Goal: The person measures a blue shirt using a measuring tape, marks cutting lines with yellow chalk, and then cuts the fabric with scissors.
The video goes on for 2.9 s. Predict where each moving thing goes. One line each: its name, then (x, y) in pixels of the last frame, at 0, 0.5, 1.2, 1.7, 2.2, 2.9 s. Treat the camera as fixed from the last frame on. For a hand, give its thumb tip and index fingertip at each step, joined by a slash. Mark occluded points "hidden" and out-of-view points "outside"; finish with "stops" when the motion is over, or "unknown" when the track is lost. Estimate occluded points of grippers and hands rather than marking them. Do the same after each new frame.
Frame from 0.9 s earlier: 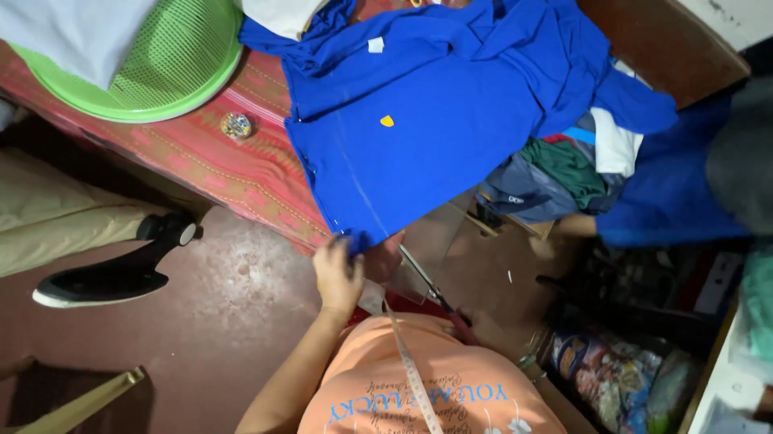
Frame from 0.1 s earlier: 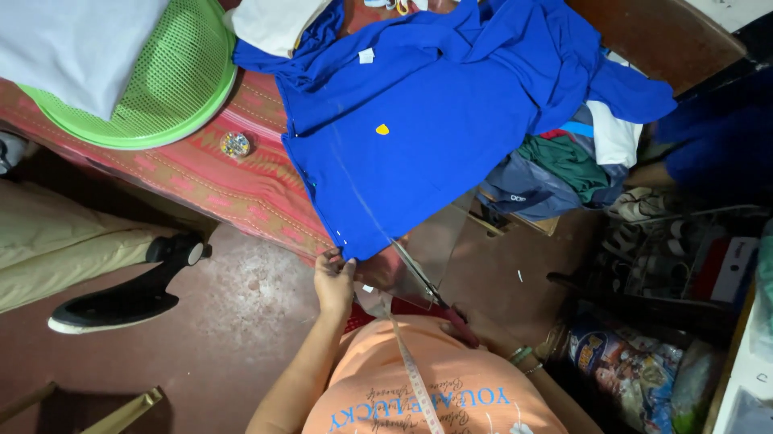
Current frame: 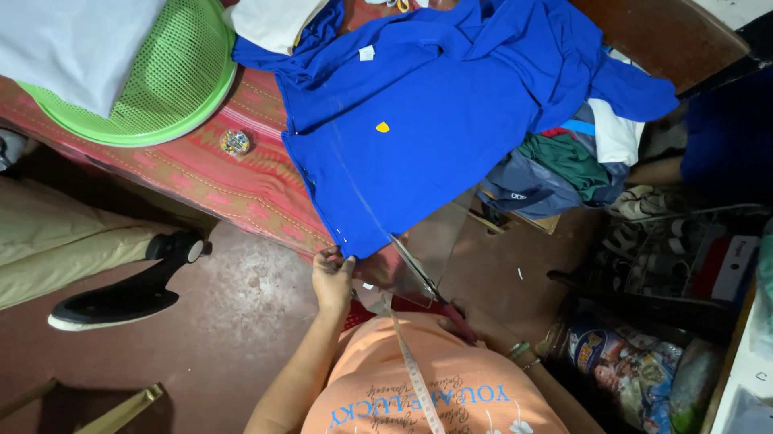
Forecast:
red-handled scissors: (432, 289) (434, 291) (434, 291) (435, 290) (439, 289) (407, 187)
right hand: (431, 320)/(452, 319) (429, 316)/(454, 318) (435, 319)/(452, 318) (435, 315)/(457, 317) (444, 312)/(463, 319) (414, 218)/(436, 218)

